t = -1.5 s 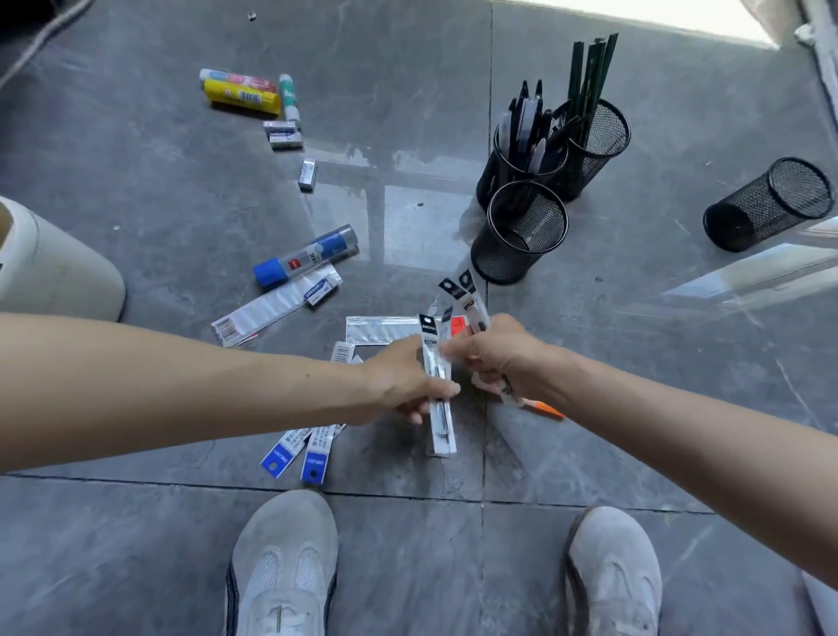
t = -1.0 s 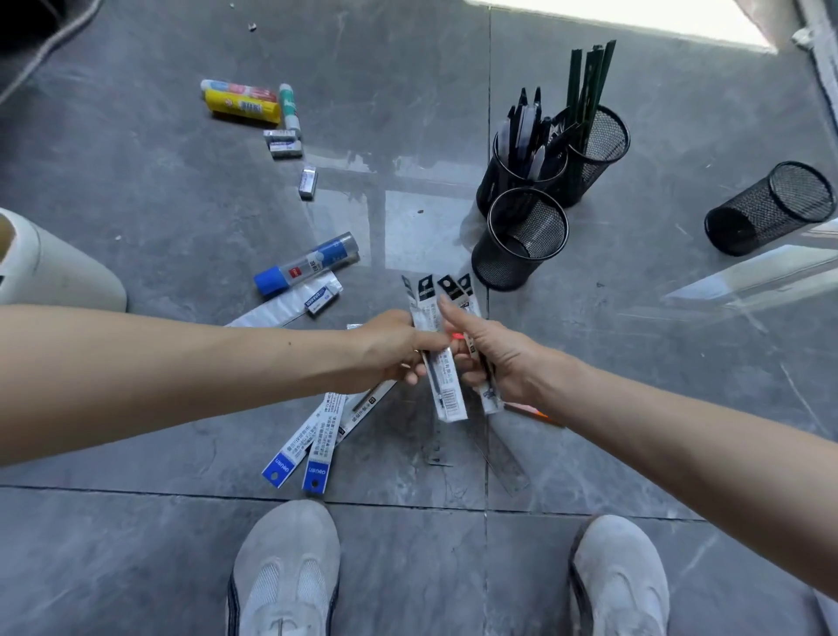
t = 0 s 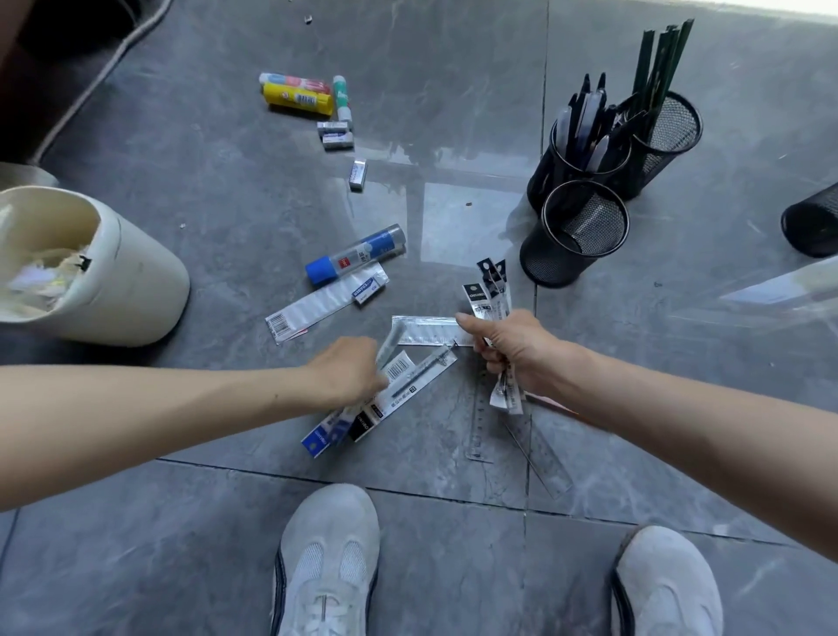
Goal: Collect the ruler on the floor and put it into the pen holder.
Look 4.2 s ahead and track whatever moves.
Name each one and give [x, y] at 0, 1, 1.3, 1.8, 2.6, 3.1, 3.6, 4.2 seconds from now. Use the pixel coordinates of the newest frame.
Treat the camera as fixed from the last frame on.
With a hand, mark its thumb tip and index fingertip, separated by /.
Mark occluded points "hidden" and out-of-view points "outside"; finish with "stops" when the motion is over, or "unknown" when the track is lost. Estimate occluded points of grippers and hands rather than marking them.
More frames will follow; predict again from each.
bundle of pen refill packs: [499, 337] [482, 357] [473, 364] [492, 338] [501, 335] [496, 305] [494, 233] [491, 233]
blue-topped pen refill packs: [351, 400] [454, 352] [460, 348] [485, 324] [488, 332] [499, 302] hidden hidden
single black-topped refill pack: [405, 391] [405, 391] [405, 391] [405, 391] [448, 388] [477, 311] hidden hidden
left hand: [377, 376]/[369, 373] [421, 328]/[430, 336] [450, 344]/[464, 346] [443, 332]/[476, 313] [407, 355]/[433, 361] [443, 290]/[499, 283] [490, 227]/[473, 231] [489, 244]/[496, 230]
right hand: [453, 320]/[476, 331] [451, 284]/[437, 340] [446, 291]/[424, 336] [452, 304]/[449, 317] [448, 319]/[465, 328] [467, 258]/[462, 284] [473, 248]/[465, 223] [458, 239]/[466, 235]

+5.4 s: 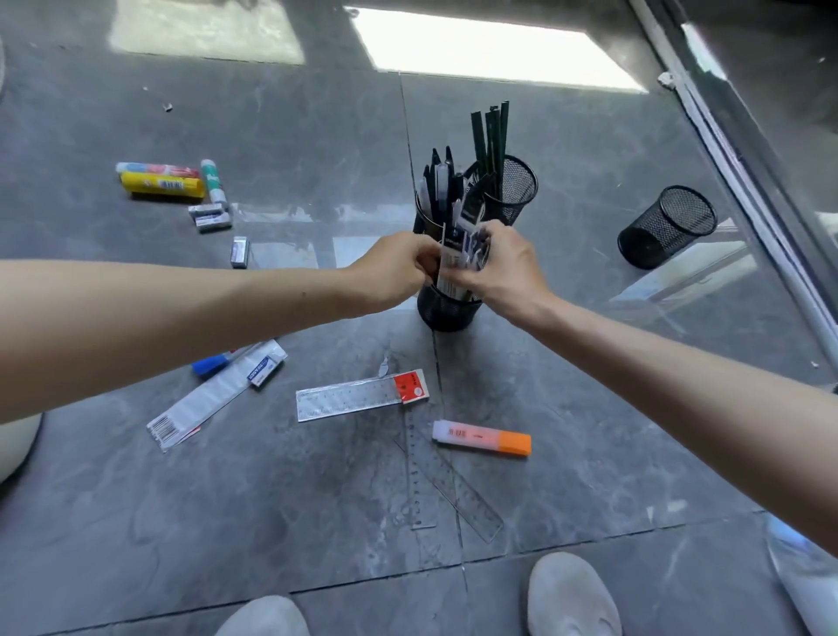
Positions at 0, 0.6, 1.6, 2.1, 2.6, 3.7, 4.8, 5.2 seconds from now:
bundle of pen refill packs: [458, 256] [450, 249] [450, 249] [450, 249] [450, 249] [450, 249] [476, 198] [477, 205]
clear plastic scrap: [384, 366] hidden outside hidden hidden hidden hidden hidden
black mesh pen holder: [448, 295] [448, 295] [448, 295] [448, 295] [448, 295] [448, 295] [481, 236] [474, 240]
black mesh pen holder: [666, 227] [666, 227] [666, 227] [666, 227] [666, 227] [666, 227] [662, 230] [561, 269]
left hand: [409, 272]/[450, 259] [375, 369]/[380, 360] outside outside outside [396, 348]/[439, 327] [449, 283]/[486, 256] [387, 300]/[414, 284]
right hand: [439, 269]/[464, 235] [512, 288]/[515, 289] [264, 377]/[271, 365] [300, 379]/[301, 381] [341, 360]/[341, 365] [506, 343]/[503, 333] [637, 244]/[642, 250] [539, 283]/[539, 288]

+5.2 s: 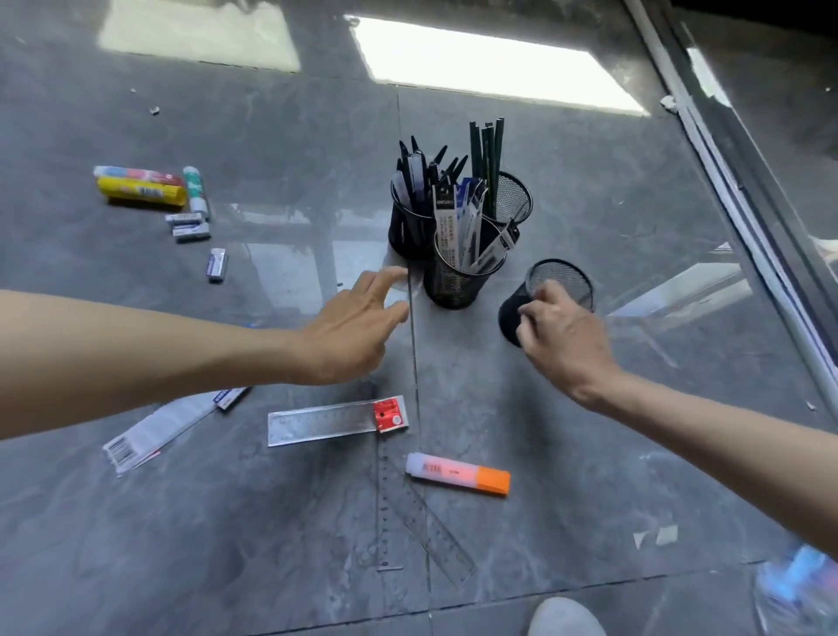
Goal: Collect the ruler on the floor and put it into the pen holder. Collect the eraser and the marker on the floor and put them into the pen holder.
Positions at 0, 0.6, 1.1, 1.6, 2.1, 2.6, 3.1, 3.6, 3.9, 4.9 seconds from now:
black mesh pen holder: [547, 300] [375, 303] [354, 297] stops
packaged ruler with red label: [338, 421] [338, 421] [345, 417] [341, 408] [340, 407] [352, 417] [351, 419] [356, 434] [360, 437] [369, 423]
packaged ruler with barcode: [168, 425] [168, 425] [168, 425] [168, 425] [168, 425] [168, 425] [168, 425] [180, 410] [186, 410] [356, 428]
clear plastic ruler: [390, 505] [390, 505] [390, 505] [390, 520] [392, 429] [422, 461] [394, 482] hidden hidden hidden
clear plastic ruler: [433, 531] [433, 531] [433, 531] [433, 531] [433, 531] [418, 548] [394, 465] hidden hidden hidden
clear glue bottle with blue cap: [197, 365] [197, 365] [197, 365] [197, 365] [197, 365] [197, 365] [197, 365] [197, 365] [197, 365] [210, 349]
left hand: [364, 325]/[394, 308] [302, 416]/[289, 388] [291, 418]/[295, 408] [287, 430]/[285, 409] [312, 433]/[299, 399] [315, 442]/[308, 434] [334, 453]/[335, 467] [181, 430]/[153, 412] [173, 438]/[160, 420] [201, 361]/[222, 328]
right hand: [524, 314]/[525, 318] [356, 336]/[346, 330] [375, 365]/[360, 355] [358, 461]/[406, 437] [390, 440]/[381, 423] [415, 525]/[432, 517] [335, 375]/[351, 411] [303, 409]/[288, 413] [299, 405]/[290, 423] [301, 407]/[304, 409]

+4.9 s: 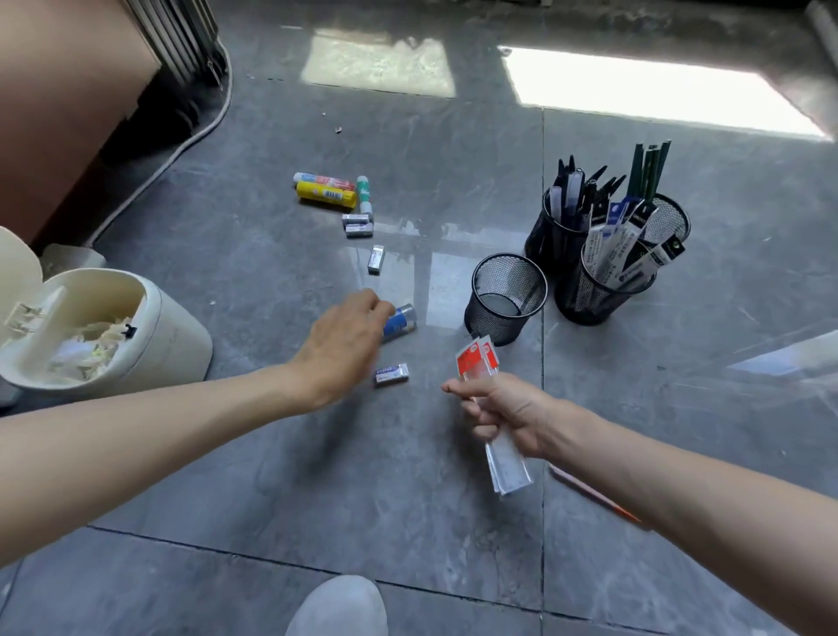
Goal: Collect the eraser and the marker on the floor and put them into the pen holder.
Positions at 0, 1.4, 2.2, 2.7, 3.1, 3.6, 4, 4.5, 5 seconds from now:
black mesh pen holder: [504, 299] [504, 299] [504, 299] [504, 299] [505, 309] [523, 314] [529, 311] [536, 319] [539, 318]
packaged ruler with red label: [492, 418] [531, 411] [540, 344] [548, 207] [547, 221] [564, 248] [576, 267] [590, 281] [592, 279]
packaged ruler with barcode: [503, 414] [541, 412] [552, 349] hidden hidden hidden hidden hidden hidden
clear glue bottle with blue cap: [384, 325] [461, 363] [504, 310] [526, 180] [518, 218] [523, 258] [548, 277] [558, 289] [555, 290]
orange highlighter: [596, 496] [478, 390] [538, 293] [557, 178] [538, 228] [541, 265] [553, 297] [564, 306] [555, 314]
left hand: [368, 335]/[388, 310] [445, 409]/[453, 399] [480, 260]/[524, 251] [530, 250]/[522, 184] [523, 278]/[523, 210] [524, 283]/[530, 253] [548, 279]/[545, 256] [560, 273]/[549, 284] [540, 273]/[549, 258]
right hand: [445, 389]/[448, 390] [517, 324]/[477, 374] [474, 266]/[482, 283] [498, 186]/[517, 177] [491, 210]/[514, 214] [505, 260]/[527, 258] [526, 286]/[559, 243] [537, 298]/[566, 275] [541, 312]/[630, 235]

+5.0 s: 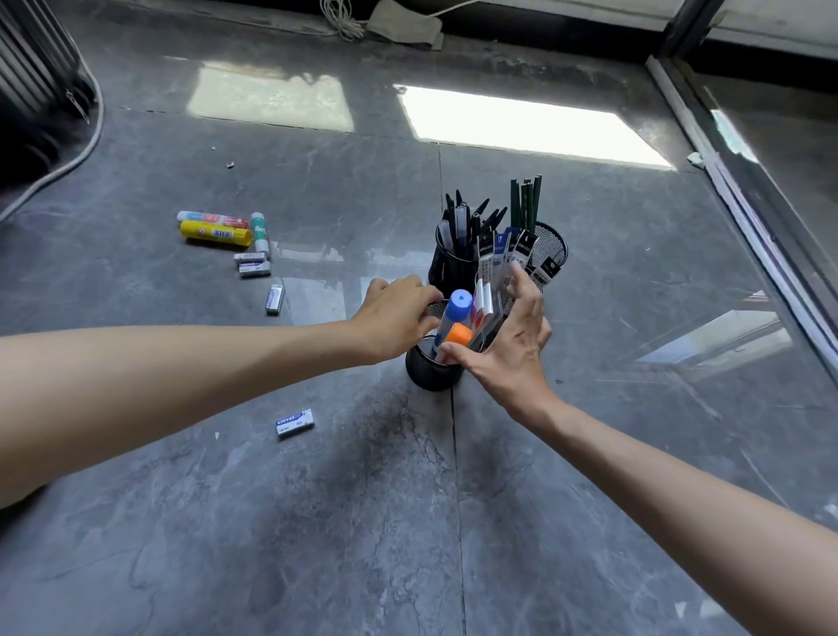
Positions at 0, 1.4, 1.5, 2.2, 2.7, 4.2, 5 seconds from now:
black mesh pen holder: [439, 350] [416, 326] stops
eraser in blue-white sleeve: [295, 422] [317, 378] [319, 374] [342, 347] [335, 342] hidden hidden
small white sleeved eraser: [274, 299] hidden hidden hidden [334, 336] hidden hidden
pair of sleeved erasers: [253, 264] [253, 264] [253, 264] [260, 263] [325, 294] hidden hidden
left hand: [435, 305]/[443, 289] [286, 300]/[272, 289] [283, 297]/[278, 288] [250, 277]/[243, 255] [333, 297]/[322, 287] [386, 291]/[389, 302] [380, 306]/[383, 315]
right hand: [437, 346]/[510, 265] [302, 386]/[297, 392] [317, 359]/[311, 361] [312, 314]/[311, 329] [330, 281]/[308, 314] [410, 315]/[409, 286] [411, 310]/[415, 302]

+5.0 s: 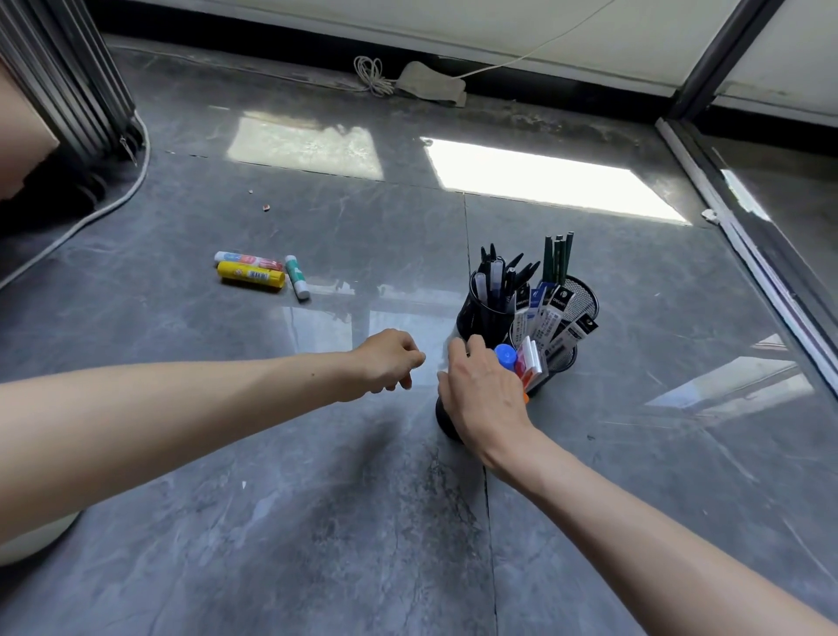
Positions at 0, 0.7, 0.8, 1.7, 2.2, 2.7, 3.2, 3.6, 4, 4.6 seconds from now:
yellow glue stick: [251, 274] [251, 274] [251, 274] [251, 292] [283, 302] [324, 331] [340, 346] [353, 354] [388, 340] [470, 312]
green and white glue stick: [297, 278] [297, 278] [297, 278] [313, 296] [325, 321] [342, 344] [334, 365] [338, 354] [368, 336] [453, 302]
pink and white glue stick: [247, 261] [247, 261] [247, 261] [237, 253] [238, 260] [238, 260] [241, 257] [272, 304] [335, 307] [434, 298]
left hand: [416, 355]/[418, 365] [331, 319]/[332, 319] [293, 298]/[288, 282] [275, 277]/[259, 278] [306, 274]/[306, 278] [334, 291]/[327, 300] [246, 281]/[251, 279] [271, 314]/[259, 291] [349, 308]/[343, 301] [481, 333]/[452, 287]
right hand: [449, 363]/[453, 354] [372, 348]/[366, 332] [355, 345]/[351, 327] [326, 305]/[324, 297] [324, 325]/[324, 297] [339, 315]/[331, 318] [319, 323]/[322, 326] [329, 345]/[335, 329] [366, 301]/[361, 309] [432, 272]/[442, 268]

